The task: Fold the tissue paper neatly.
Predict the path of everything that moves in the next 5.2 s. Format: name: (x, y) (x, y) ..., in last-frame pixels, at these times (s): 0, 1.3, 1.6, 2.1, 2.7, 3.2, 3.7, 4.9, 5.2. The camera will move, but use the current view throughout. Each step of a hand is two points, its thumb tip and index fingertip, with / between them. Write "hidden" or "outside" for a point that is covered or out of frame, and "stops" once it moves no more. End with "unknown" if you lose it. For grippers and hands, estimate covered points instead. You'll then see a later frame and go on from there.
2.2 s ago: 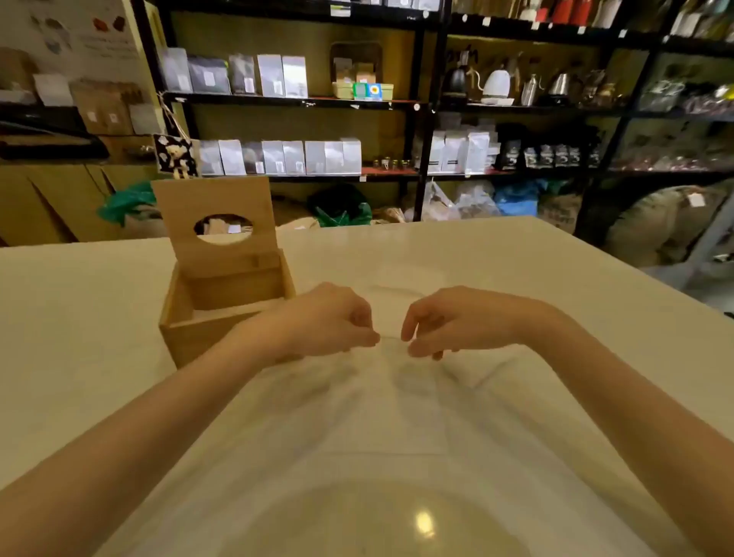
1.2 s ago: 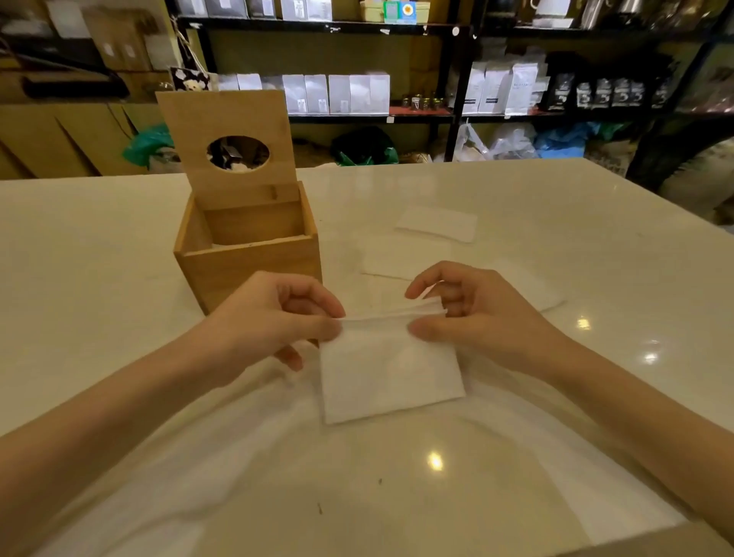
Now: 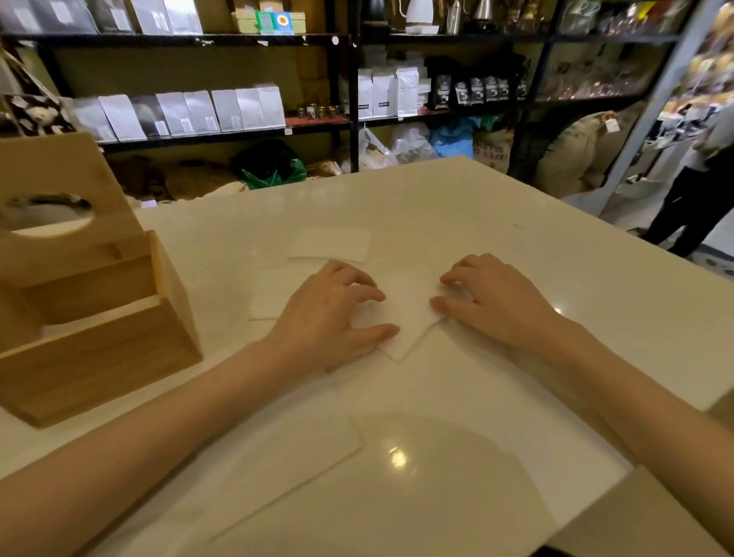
white tissue sheet: (404, 308) (257, 364) (250, 441) (270, 455) (267, 448) (267, 448) (267, 448) hidden hidden
white tissue sheet: (279, 293) (279, 293) (279, 293) (279, 293) (279, 293) (308, 292) (305, 302) (271, 437) (273, 434)
left hand: (405, 325)/(386, 295) (226, 326)/(236, 296) (209, 415)/(225, 398) (212, 431)/(208, 426) (274, 306)/(289, 277) (290, 312)/(297, 285) (274, 280)/(282, 280) (214, 409)/(218, 403) (216, 416)/(218, 395)
right hand: (431, 294)/(437, 276) (332, 276)/(323, 286) (303, 363)/(299, 371) (306, 378)/(300, 368) (329, 300)/(317, 281) (340, 310)/(334, 315) (340, 270)/(328, 267) (304, 397)/(295, 389) (306, 396)/(290, 357)

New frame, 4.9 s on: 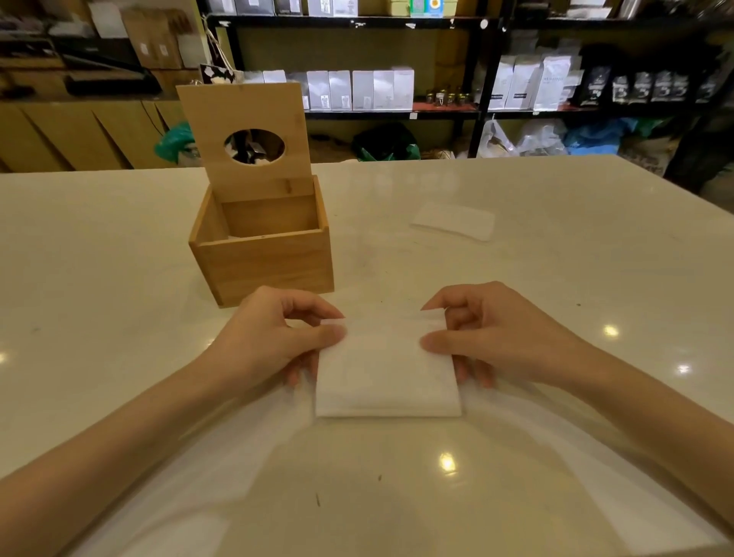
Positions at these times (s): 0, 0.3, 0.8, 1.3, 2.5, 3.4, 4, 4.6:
white tissue sheet: (454, 221) (454, 221) (454, 221) (454, 221) (466, 187) (387, 348) (389, 362) (385, 363)
left hand: (347, 326)/(350, 323) (347, 333)/(355, 315) (389, 299)/(398, 266) (467, 178)/(475, 154) (446, 165)/(443, 166) (334, 339)/(337, 335) (345, 341)/(348, 322) (355, 342)/(358, 292)
right hand: (423, 340)/(416, 330) (423, 341)/(414, 303) (434, 312)/(420, 301) (498, 182)/(492, 159) (500, 174)/(495, 166) (425, 322)/(413, 314) (433, 338)/(415, 333) (412, 348)/(393, 309)

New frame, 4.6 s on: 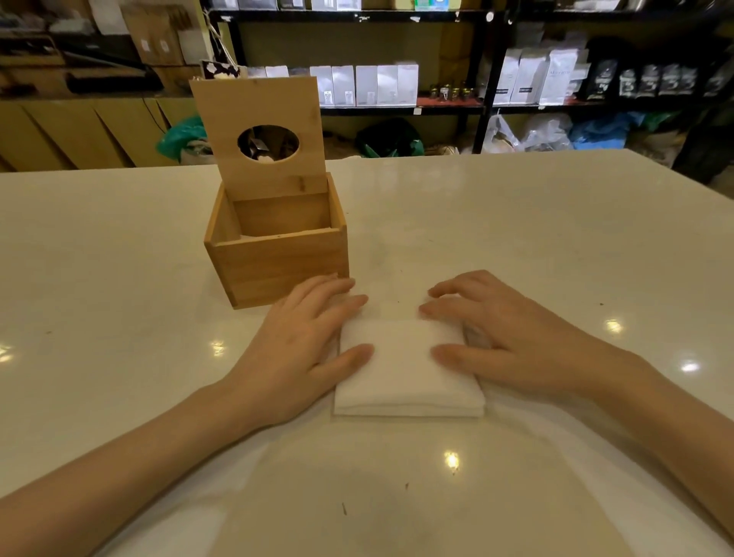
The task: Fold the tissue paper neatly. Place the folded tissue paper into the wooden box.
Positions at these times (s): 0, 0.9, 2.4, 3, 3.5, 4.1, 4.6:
wooden tissue box with lid: (279, 233) (279, 233) (279, 233) (279, 233) (289, 260) (280, 250) (280, 248)
white tissue sheet: (407, 365) (384, 345) (285, 235) (284, 243) (284, 250) stops
left hand: (380, 345)/(376, 292) (350, 344)/(358, 311) (252, 221)/(242, 220) (269, 217)/(256, 235) (271, 227)/(263, 258) (252, 191)/(247, 261) (263, 213)/(246, 248)
right hand: (436, 350)/(412, 309) (419, 334)/(430, 328) (322, 211)/(326, 215) (316, 239)/(330, 228) (293, 220)/(298, 232) (291, 194)/(316, 252) (284, 196)/(315, 227)

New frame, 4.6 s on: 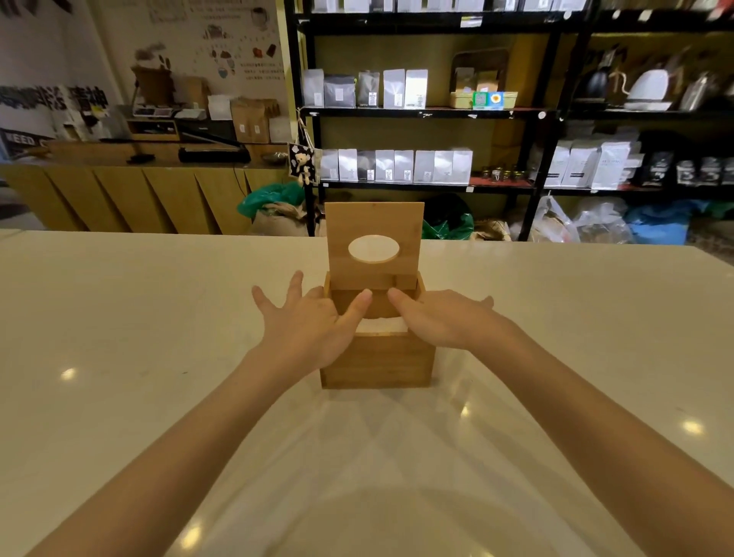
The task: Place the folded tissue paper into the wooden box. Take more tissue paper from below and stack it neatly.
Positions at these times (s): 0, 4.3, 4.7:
wooden tissue box with lid: (376, 324) (367, 312) (367, 312)

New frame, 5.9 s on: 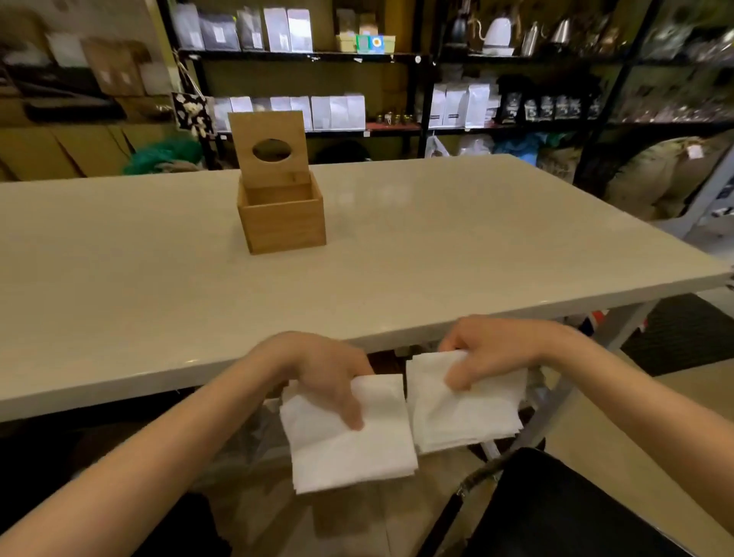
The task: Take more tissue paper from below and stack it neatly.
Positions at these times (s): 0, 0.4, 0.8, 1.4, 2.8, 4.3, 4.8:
stack of white tissues: (347, 432) (303, 324) (300, 281) (300, 268) (303, 280) stops
stack of white tissues: (464, 400) (418, 304) (389, 269) (382, 257) (381, 261) (306, 226) (296, 252)
left hand: (366, 423)/(373, 415) (315, 307)/(321, 309) (316, 273)/(320, 266) (315, 254)/(324, 231) (368, 252)/(367, 232) (280, 215)/(288, 213) (270, 246)/(271, 250)
right hand: (451, 389)/(459, 387) (401, 295)/(392, 293) (377, 264)/(377, 252) (367, 251)/(347, 234) (390, 255)/(385, 231) (326, 213)/(316, 219) (318, 235)/(315, 248)

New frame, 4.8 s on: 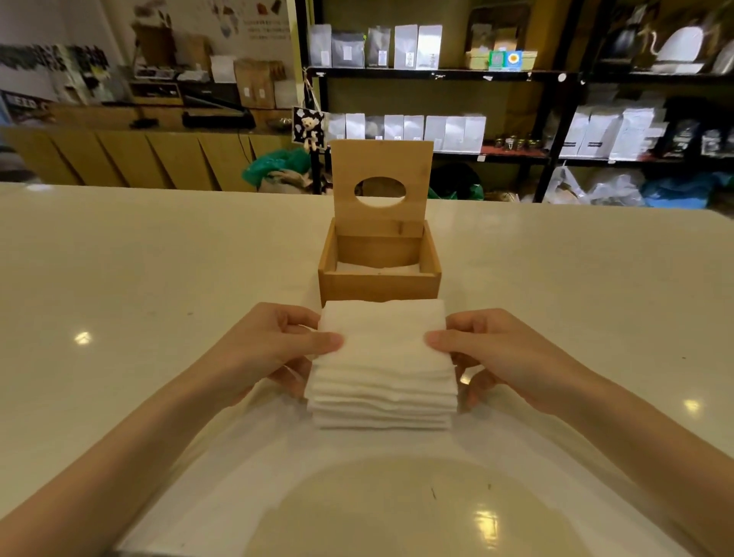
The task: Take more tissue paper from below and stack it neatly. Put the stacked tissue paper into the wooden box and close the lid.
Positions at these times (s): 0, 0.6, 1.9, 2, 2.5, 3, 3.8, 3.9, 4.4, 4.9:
stack of white tissues: (381, 418) (381, 418) (387, 383) (384, 369) (391, 264) (382, 256) (379, 275) (379, 276) (385, 292) (386, 291)
stack of white tissues: (382, 354) (384, 360) (388, 364) (385, 350) (393, 226) (382, 227) (379, 261) (379, 262) (385, 279) (386, 279)
left hand: (345, 341)/(346, 343) (342, 354)/(339, 328) (351, 392)/(363, 318) (345, 382)/(359, 311) (361, 207)/(365, 216) (352, 215)/(351, 232) (358, 244)/(342, 253) (359, 247)/(341, 257) (361, 265)/(341, 270) (360, 264)/(340, 271)
right hand: (420, 334)/(411, 350) (420, 349)/(424, 332) (422, 398)/(415, 314) (427, 390)/(407, 319) (435, 250)/(421, 204) (407, 202)/(414, 213) (404, 239)/(421, 260) (404, 240)/(424, 255) (411, 255)/(423, 267) (411, 251)/(425, 257)

